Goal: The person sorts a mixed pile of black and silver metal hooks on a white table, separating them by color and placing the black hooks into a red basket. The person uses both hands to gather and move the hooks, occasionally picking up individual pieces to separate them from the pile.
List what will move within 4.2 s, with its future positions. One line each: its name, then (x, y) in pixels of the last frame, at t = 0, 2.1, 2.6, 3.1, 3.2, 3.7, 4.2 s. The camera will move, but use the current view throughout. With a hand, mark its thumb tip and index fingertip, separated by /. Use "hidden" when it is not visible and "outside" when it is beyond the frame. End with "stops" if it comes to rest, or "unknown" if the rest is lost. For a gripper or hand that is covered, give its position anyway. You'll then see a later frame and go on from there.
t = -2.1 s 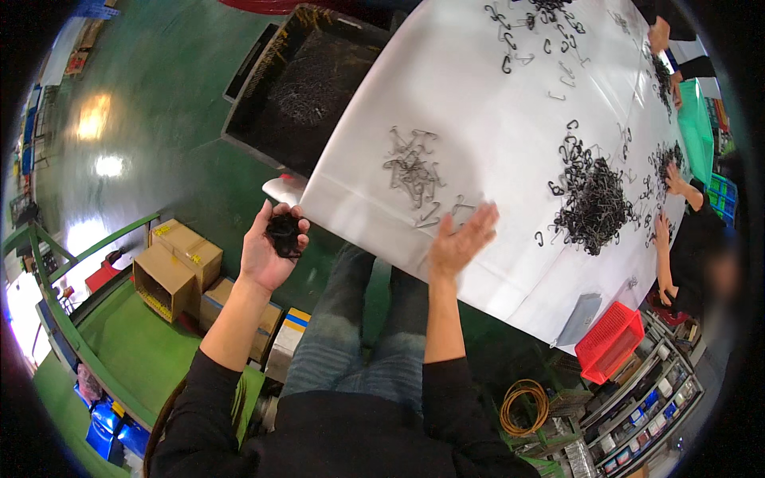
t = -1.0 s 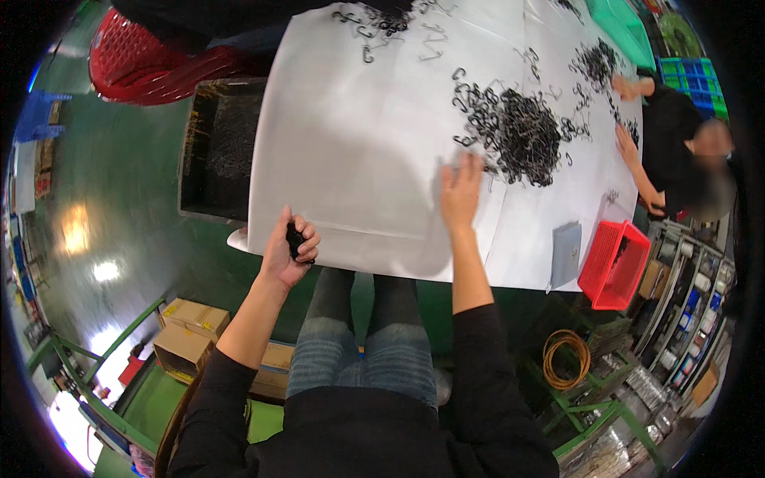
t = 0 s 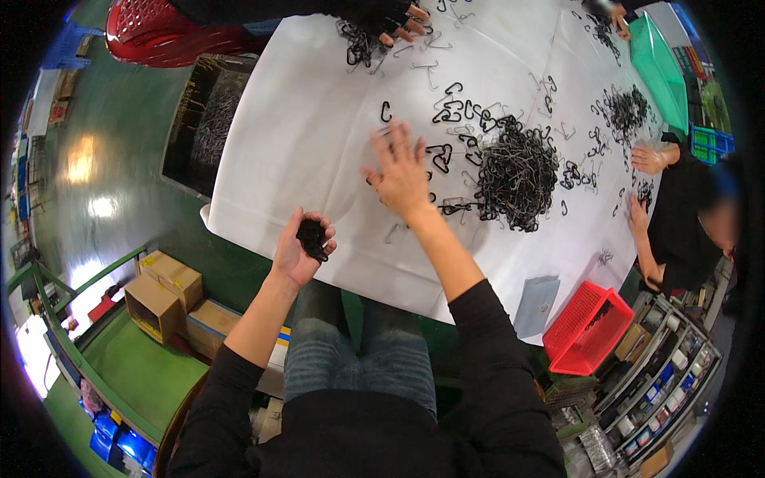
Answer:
handful of black hooks: (313, 238) (601, 331) hidden hidden hidden hidden hidden
cluster of mixed black and silver hooks: (428, 167) (410, 188) (394, 179) (379, 190) (379, 190) hidden hidden
handful of black hooks: hidden hidden hidden (384, 103) (388, 106) (344, 168) (314, 188)
left hand: (297, 207)/(313, 219) (365, 183)/(375, 171) (358, 171)/(366, 160) (389, 109)/(381, 101) (392, 113)/(386, 104) (320, 146)/(342, 151) (296, 173)/(321, 172)
right hand: (366, 169)/(377, 132) (440, 206)/(443, 193) (415, 197)/(415, 188) (405, 156)/(413, 149) (402, 162)/(410, 155) (367, 165)/(372, 156) (354, 182)/(358, 168)

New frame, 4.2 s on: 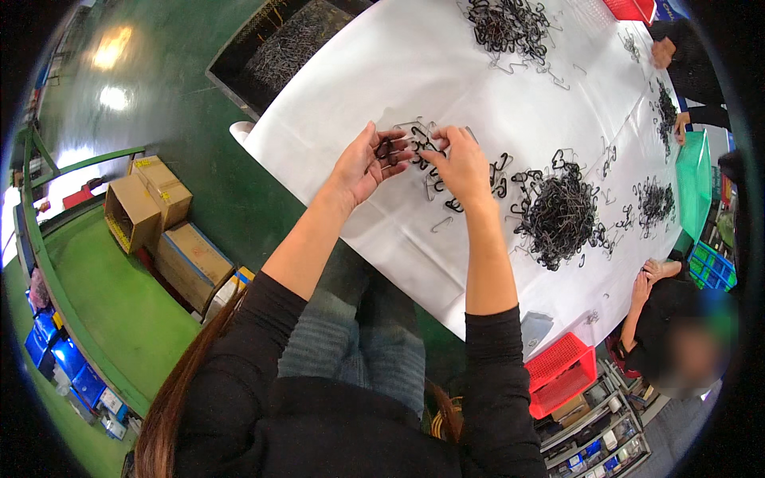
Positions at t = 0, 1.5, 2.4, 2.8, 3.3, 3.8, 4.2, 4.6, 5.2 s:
handful of black hooks: (384, 148) (326, 152) (366, 161) (364, 160) (417, 165) (427, 166) (425, 173) (427, 174) (414, 183)
left hand: (373, 125)/(397, 136) (308, 128)/(334, 127) (342, 136)/(372, 134) (347, 134)/(374, 135) (403, 135)/(431, 143) (414, 134)/(443, 140) (416, 141)/(445, 148) (416, 143)/(442, 151) (405, 151)/(430, 160)
right hand: (425, 160)/(433, 149) (386, 143)/(385, 134) (404, 139)/(412, 135) (437, 148)/(446, 142) (495, 156)/(505, 159) (482, 172)/(494, 171) (490, 173)/(493, 169) (476, 187)/(484, 186) (461, 182)/(469, 184)

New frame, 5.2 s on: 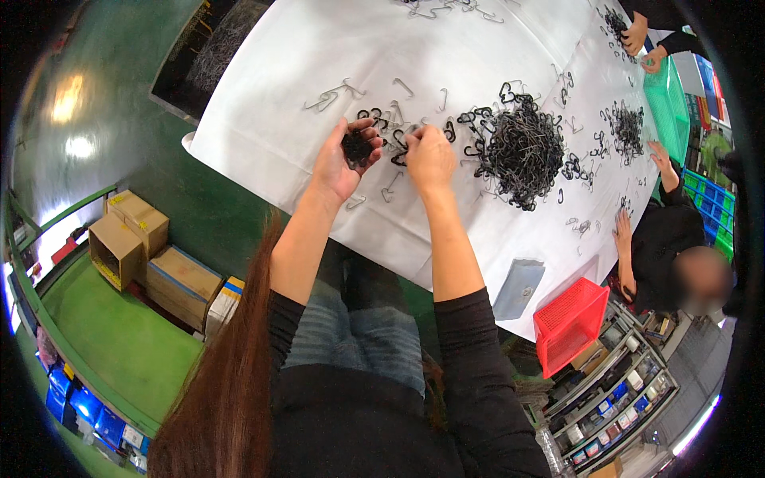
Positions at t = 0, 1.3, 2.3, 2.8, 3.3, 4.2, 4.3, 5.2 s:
handful of black hooks: (356, 148) (373, 156) (368, 167) (345, 153) (314, 152) (321, 165) (320, 165) (319, 151)
left hand: (341, 118)/(368, 122) (361, 124)/(387, 128) (355, 137)/(380, 141) (328, 122)/(355, 119) (298, 126)/(318, 126) (322, 125)/(349, 139) (322, 126)/(349, 139) (304, 120)/(331, 118)
right hand: (408, 138)/(418, 138) (420, 134)/(430, 127) (422, 179)/(431, 177) (400, 135)/(409, 129) (408, 106)/(411, 98) (357, 151)/(355, 146) (365, 135)/(365, 128) (357, 129)/(367, 122)

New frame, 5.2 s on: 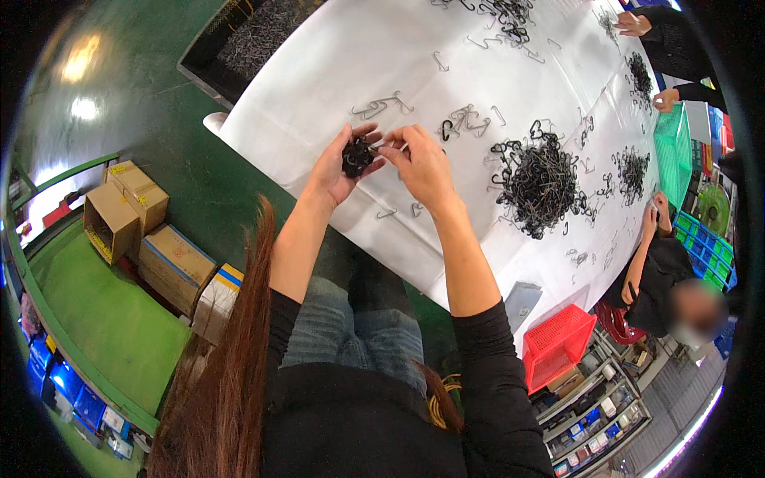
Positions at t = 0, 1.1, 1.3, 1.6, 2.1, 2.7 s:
right hand: (397, 142)/(407, 136) (419, 166)/(424, 155) (443, 159)/(448, 154) (456, 160)/(457, 156) (419, 158)/(425, 152) (440, 155)/(448, 149)

